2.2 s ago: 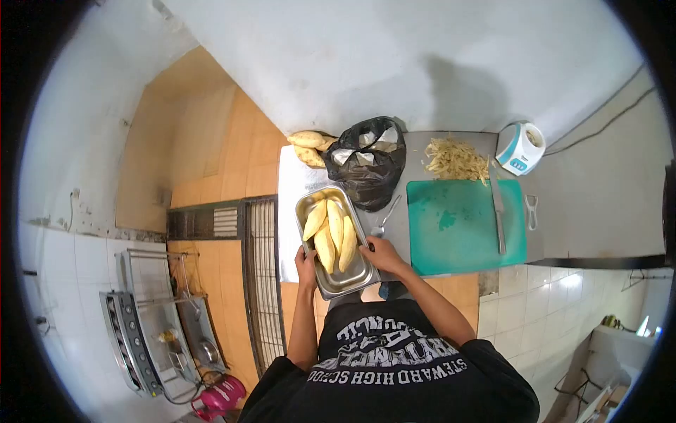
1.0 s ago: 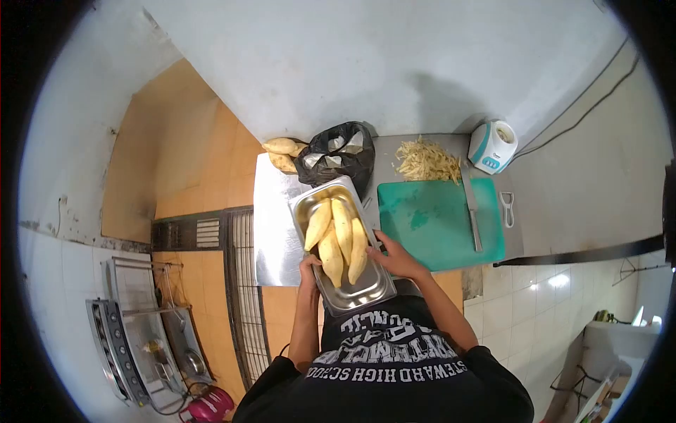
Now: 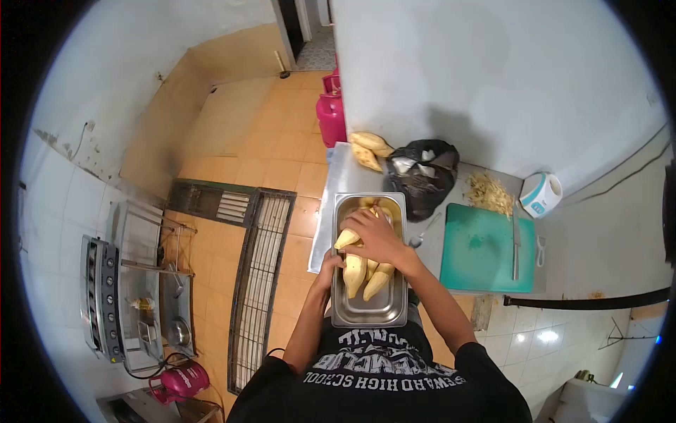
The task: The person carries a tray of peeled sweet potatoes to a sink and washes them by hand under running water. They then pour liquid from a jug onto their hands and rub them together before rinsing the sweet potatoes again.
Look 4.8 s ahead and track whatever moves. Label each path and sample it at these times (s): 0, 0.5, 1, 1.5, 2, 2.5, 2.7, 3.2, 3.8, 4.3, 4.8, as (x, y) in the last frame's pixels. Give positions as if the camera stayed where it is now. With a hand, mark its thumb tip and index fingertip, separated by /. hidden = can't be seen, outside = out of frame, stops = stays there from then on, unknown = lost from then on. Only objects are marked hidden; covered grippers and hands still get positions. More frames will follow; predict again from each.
rectangular steel tray: (370, 260) (287, 288) (225, 334) (167, 377) (140, 414) outside hidden hidden hidden hidden hidden
peeled sweet potato: (352, 234) (281, 267) (231, 306) (182, 345) (146, 384) outside outside hidden hidden hidden hidden
left hand: (343, 259)/(349, 243) (261, 302)/(268, 286) (210, 345)/(216, 330) (167, 384)/(165, 370) outside/(134, 409) unknown
right hand: (346, 247)/(345, 226) (281, 298)/(267, 289) (212, 341)/(198, 326) (166, 375)/(149, 354) (137, 412)/(130, 400) outside unknown

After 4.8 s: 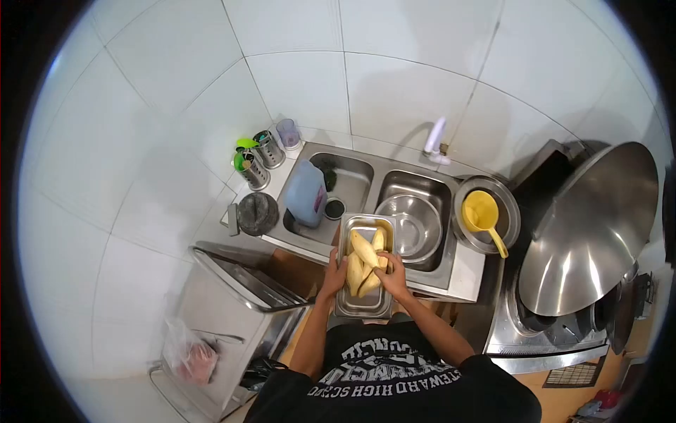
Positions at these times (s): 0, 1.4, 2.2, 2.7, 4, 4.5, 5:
rectangular steel tray: (365, 265) (345, 215) (345, 210) (347, 208) (362, 201) (365, 233) (325, 206)
peeled sweet potato: (364, 249) (338, 164) (330, 172) stops
blue plastic jug: (305, 194) (305, 194) (305, 194) (305, 194) (310, 178) (347, 166) (349, 168)
left hand: (346, 255)/(341, 244) (325, 209)/(324, 196) (326, 206)/(325, 193) (326, 203)/(324, 190) (303, 166)/(296, 155) (355, 150)/(339, 146) (309, 175)/(293, 169)
right hand: (377, 267)/(380, 252) (350, 212)/(357, 204) (346, 202)/(352, 200) (362, 205)/(369, 199) (379, 188)/(381, 178) (384, 219)/(385, 208) (335, 195)/(332, 184)

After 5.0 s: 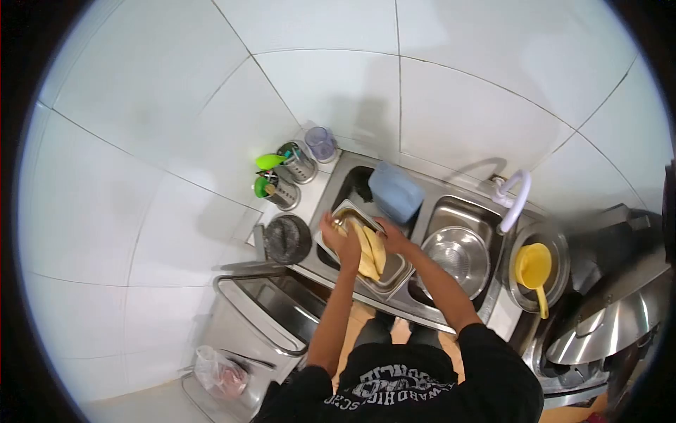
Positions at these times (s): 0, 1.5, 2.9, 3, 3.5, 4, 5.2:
peeled sweet potato: (377, 250) (377, 250) (375, 235) (377, 236) (389, 242) (463, 250) (457, 254)
left hand: (349, 220)/(328, 210) (379, 257)/(372, 234) (385, 242)/(362, 233) (385, 243)/(366, 234) (392, 236)/(385, 237) (455, 241)/(455, 246) (453, 241)/(457, 240)
right hand: (378, 230)/(374, 216) (465, 324)/(466, 316) (490, 239)/(491, 231) (471, 258)/(471, 249) (444, 275)/(438, 273) (452, 238)/(458, 233) (452, 245)/(459, 239)

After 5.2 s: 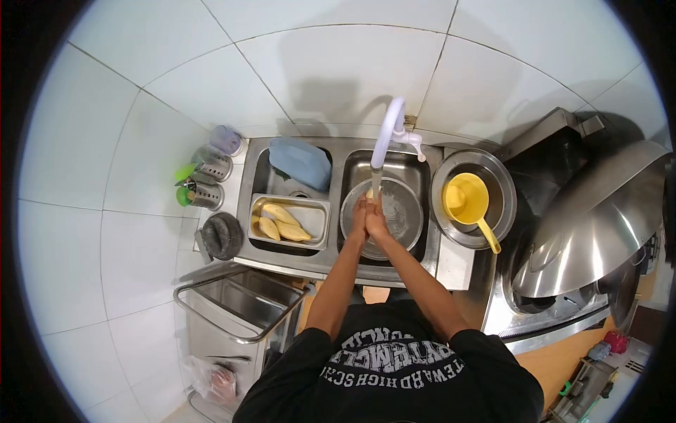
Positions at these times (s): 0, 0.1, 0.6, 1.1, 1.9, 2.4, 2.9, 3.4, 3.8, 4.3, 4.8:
peeled sweet potato: (370, 206) (369, 205) (366, 201) (374, 221) (375, 215) (378, 218) (373, 202) (371, 200) (369, 198) (378, 211) (378, 213)
left hand: (364, 194)/(371, 192) (376, 197)/(380, 191) (372, 196)/(379, 200) (383, 230)/(373, 230) (385, 211)/(386, 208) (376, 217)/(368, 220) (379, 195)/(378, 194) (378, 196)/(377, 200) (362, 185)/(371, 188) (374, 190)/(384, 201) (373, 187)/(379, 197)
right hand: (367, 198)/(376, 190) (381, 190)/(376, 190) (370, 206)/(374, 201) (376, 200)/(372, 206) (380, 188)/(373, 195) (375, 198)/(371, 205) (379, 194)/(376, 191) (376, 189)/(368, 188) (370, 201)/(372, 191) (423, 151)/(414, 158) (425, 134)/(413, 144)

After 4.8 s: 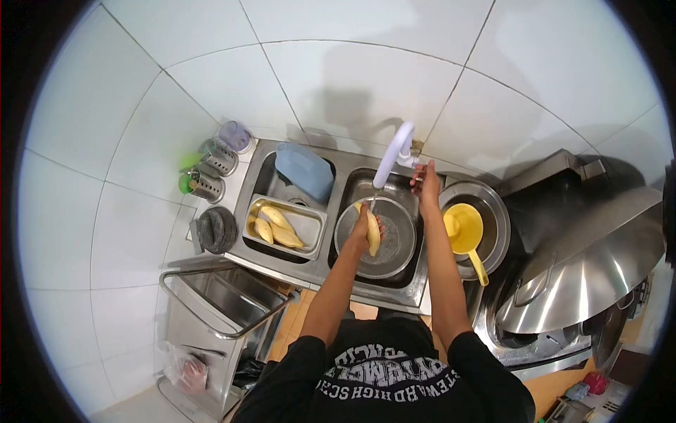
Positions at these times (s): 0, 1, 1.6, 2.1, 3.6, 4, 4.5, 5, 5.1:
peeled sweet potato: (373, 232) (373, 213) (374, 215) (378, 203) (369, 216) (373, 192) (381, 217) (376, 206) (376, 200)
left hand: (372, 206)/(376, 216) (368, 181)/(372, 188) (380, 186)/(378, 191) (379, 181)/(379, 185) (378, 187)/(386, 188) (380, 186)/(376, 188) (373, 200)/(371, 200) (361, 209)/(372, 212) (361, 200)/(371, 205)
right hand: (430, 161)/(417, 169) (364, 217)/(372, 205) (363, 226)/(366, 224) (366, 205)/(373, 203) (362, 228)/(367, 229) (366, 205)/(374, 196) (377, 188)/(373, 193) (363, 192)/(365, 194) (365, 204)/(367, 202)

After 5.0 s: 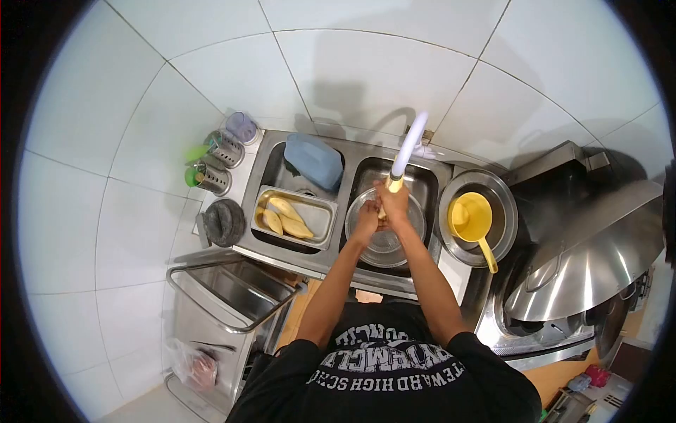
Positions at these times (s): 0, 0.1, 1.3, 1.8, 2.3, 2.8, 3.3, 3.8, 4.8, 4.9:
peeled sweet potato: (390, 195) (390, 189) (397, 236) (381, 227) (387, 222) (395, 215) (395, 215) (395, 215) hidden hidden
left hand: (373, 198)/(384, 200) (375, 188)/(384, 194) (379, 159)/(382, 173) (351, 169)/(373, 166) (387, 173)/(392, 169) (381, 174)/(390, 177) (383, 175)/(385, 167) (385, 186)/(389, 180) (349, 170)/(377, 158) (354, 168)/(377, 156)
right hand: (377, 180)/(379, 183) (378, 192)/(380, 190) (393, 222)/(393, 229) (383, 223)/(391, 217) (397, 167)/(385, 174) (394, 181)/(375, 184) (396, 176)/(375, 179) (397, 168)/(383, 173) (385, 183)/(378, 181) (386, 180)/(374, 179)

